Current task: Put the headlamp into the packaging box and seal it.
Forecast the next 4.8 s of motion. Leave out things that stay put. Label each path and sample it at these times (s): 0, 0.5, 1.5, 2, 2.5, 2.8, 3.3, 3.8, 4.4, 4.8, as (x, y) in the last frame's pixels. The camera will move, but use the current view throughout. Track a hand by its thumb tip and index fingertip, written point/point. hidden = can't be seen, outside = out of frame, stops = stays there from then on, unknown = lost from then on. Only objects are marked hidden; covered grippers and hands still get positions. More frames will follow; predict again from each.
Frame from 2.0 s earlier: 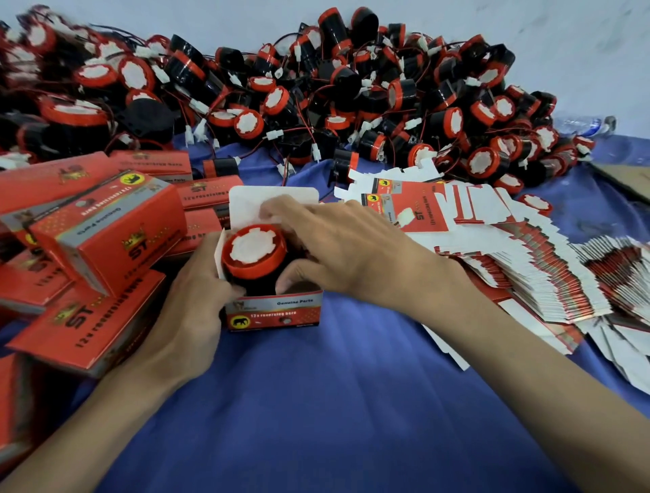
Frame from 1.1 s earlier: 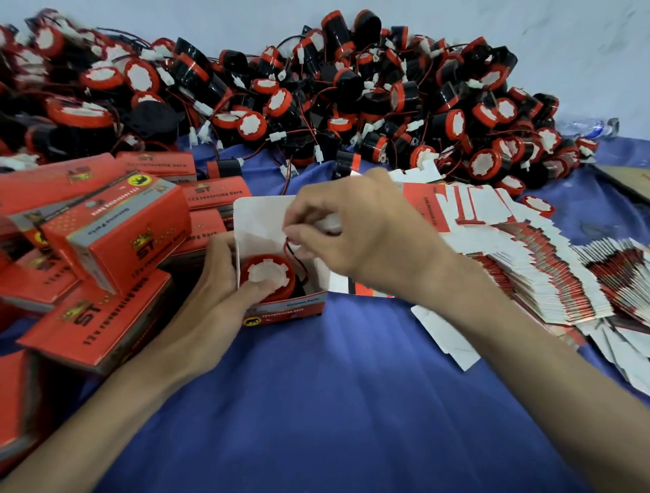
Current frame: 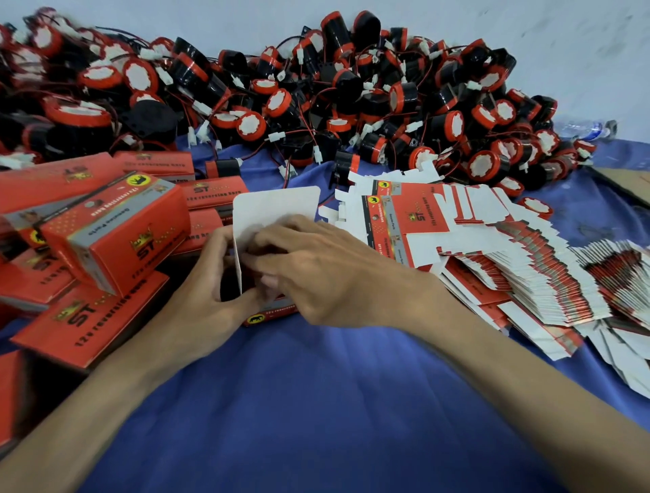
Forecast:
red cardboard packaging box: (272, 289) (270, 287) (272, 283) (282, 268) (287, 248) (290, 254) (288, 259) (293, 262) (297, 257) (296, 264)
red and black headlamp: (264, 280) (262, 280) hidden hidden hidden hidden (295, 251) hidden hidden hidden
left hand: (292, 285)/(268, 241) (282, 300)/(267, 238) (301, 285)/(271, 233) (295, 280)/(281, 231) (301, 272)/(281, 211) (270, 222)/(287, 216) (289, 244)/(284, 214) (273, 252)/(280, 236) (304, 264)/(299, 221) (289, 259)/(298, 222)
right hand: (263, 273)/(238, 261) (246, 288)/(252, 270) (245, 257)/(257, 278) (261, 260)/(262, 278) (278, 251)/(273, 257) (282, 266)/(277, 265) (316, 235)/(317, 206) (311, 214)/(297, 220) (309, 236)/(299, 210) (302, 248)/(301, 214)

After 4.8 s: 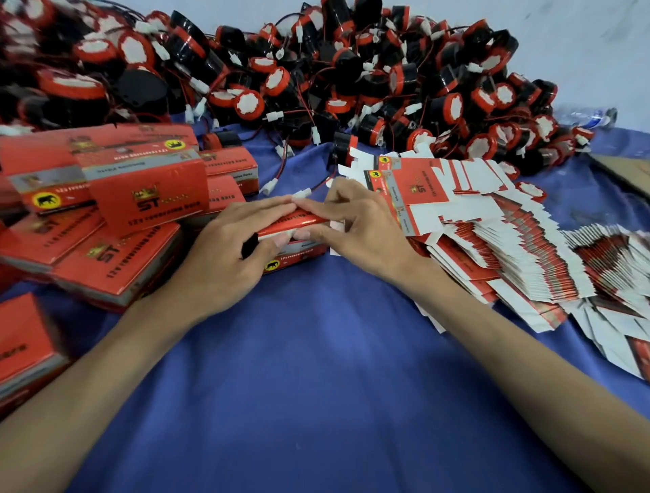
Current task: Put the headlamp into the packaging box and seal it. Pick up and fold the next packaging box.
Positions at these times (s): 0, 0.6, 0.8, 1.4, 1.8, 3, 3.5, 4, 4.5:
red cardboard packaging box: (292, 238) (291, 239) (291, 234) (292, 252) (178, 156) (152, 160) stops
red cardboard packaging box: (414, 193) (414, 193) (414, 193) (414, 193) (412, 188) (272, 203) (277, 223) (265, 201) (278, 199)
left hand: (286, 234)/(295, 199) (285, 238)/(291, 208) (269, 235)/(290, 216) (313, 270)/(293, 209) (198, 166)/(193, 116) (265, 230)/(270, 219) (271, 232)/(284, 236) (216, 210)/(236, 207) (256, 240)/(280, 241)
right hand: (299, 224)/(298, 191) (303, 232)/(300, 202) (303, 226)/(300, 204) (305, 234)/(300, 218) (336, 214)/(353, 175) (263, 247)/(294, 173) (287, 214)/(297, 175) (260, 247)/(287, 183) (248, 269)/(298, 167)

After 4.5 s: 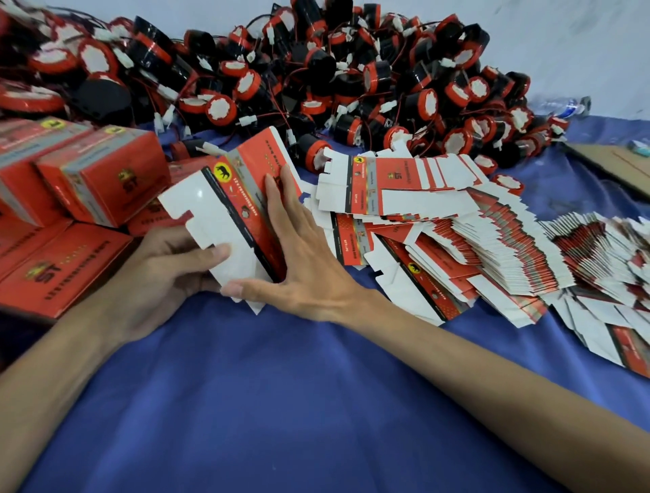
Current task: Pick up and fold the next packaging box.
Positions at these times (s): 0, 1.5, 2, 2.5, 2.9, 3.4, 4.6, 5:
red cardboard packaging box: (242, 208) (248, 223) (236, 263) (236, 281) (237, 282) (243, 280) (253, 255) (252, 266)
left hand: (225, 251)/(250, 252) (225, 231)/(222, 205) (239, 254)/(245, 226) (228, 265)/(223, 257) (222, 257)/(224, 233) (224, 229)/(225, 226) (213, 202)/(232, 223) (234, 237)/(236, 230)
right hand: (217, 283)/(267, 173) (270, 221)/(298, 171) (244, 323)/(214, 180) (211, 317)/(186, 219) (222, 315)/(191, 261) (220, 314)/(230, 282) (229, 255)/(263, 233) (218, 277)/(254, 248)

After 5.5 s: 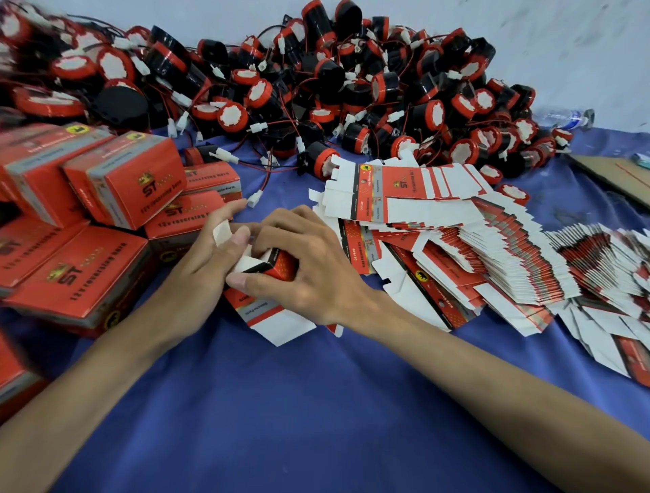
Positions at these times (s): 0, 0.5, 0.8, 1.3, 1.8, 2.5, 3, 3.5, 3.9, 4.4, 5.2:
red cardboard packaging box: (264, 274) (259, 264) (249, 257) (252, 256) (255, 253) (242, 220) (229, 219) (218, 219) (240, 216) (251, 212) (255, 254)
left hand: (245, 227)/(256, 192) (254, 231)/(264, 202) (203, 199)/(278, 206) (274, 258)/(286, 216) (257, 258)/(299, 241) (259, 248)/(276, 218) (253, 246)/(264, 208) (231, 233)/(254, 203) (273, 259)/(259, 225) (250, 240)/(200, 171) (233, 234)/(216, 197)
right hand: (234, 270)/(260, 258) (227, 267)/(260, 211) (214, 281)/(255, 192) (221, 286)/(247, 198) (227, 289)/(243, 192) (273, 246)/(276, 191) (260, 239)/(261, 192) (246, 246)/(253, 195) (268, 232)/(302, 175) (277, 225)/(301, 167) (292, 159)/(324, 152)

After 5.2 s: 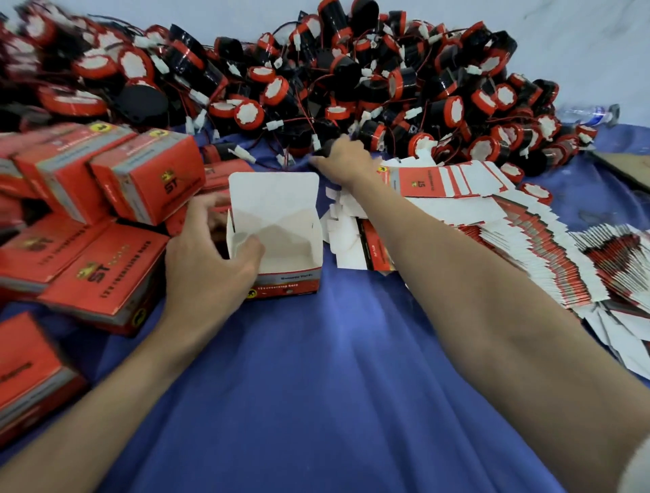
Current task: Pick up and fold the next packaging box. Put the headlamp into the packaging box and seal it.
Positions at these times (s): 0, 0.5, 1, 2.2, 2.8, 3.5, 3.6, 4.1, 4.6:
red and black headlamp: (330, 155) (394, 72) (273, 215) (278, 248) (277, 248) (268, 253) (264, 253) (273, 259) (283, 255)
left hand: (254, 232)/(237, 195) (255, 233)/(227, 217) (243, 238)/(258, 218) (291, 241)/(271, 217) (292, 244)/(279, 219) (305, 273)/(291, 223) (295, 266)/(286, 222) (308, 266)/(281, 229) (304, 269)/(285, 231)
right hand: (308, 157)/(340, 149) (361, 98)/(405, 21) (277, 244)/(254, 175) (325, 231)/(320, 214) (312, 183)/(296, 173) (257, 232)/(246, 221) (254, 231)/(246, 226) (265, 246)/(262, 252) (261, 254)/(271, 268)

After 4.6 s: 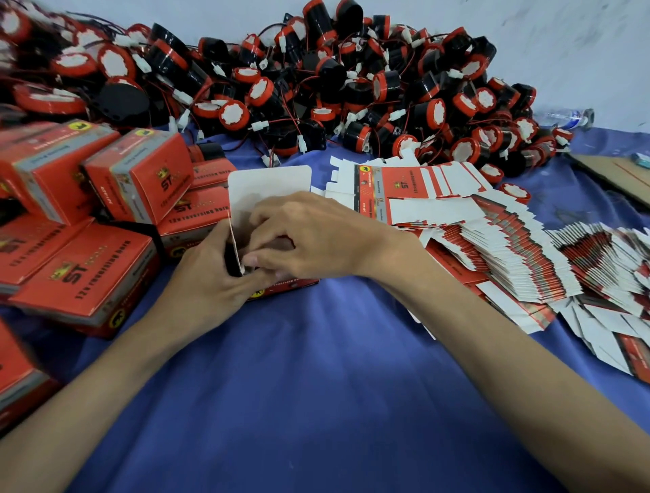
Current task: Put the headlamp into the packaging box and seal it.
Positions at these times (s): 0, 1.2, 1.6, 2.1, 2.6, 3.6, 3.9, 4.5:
left hand: (288, 268)/(269, 230) (265, 237)/(264, 216) (244, 232)/(263, 211) (276, 254)/(260, 218) (255, 245)/(262, 213) (258, 254)/(268, 220) (269, 258)/(266, 219) (271, 262)/(275, 223)
right hand: (244, 253)/(254, 267) (311, 222)/(301, 229) (283, 240)/(290, 226) (279, 239)/(272, 213) (268, 246)/(270, 221) (292, 241)/(288, 215) (290, 246)/(282, 222) (286, 246)/(283, 240)

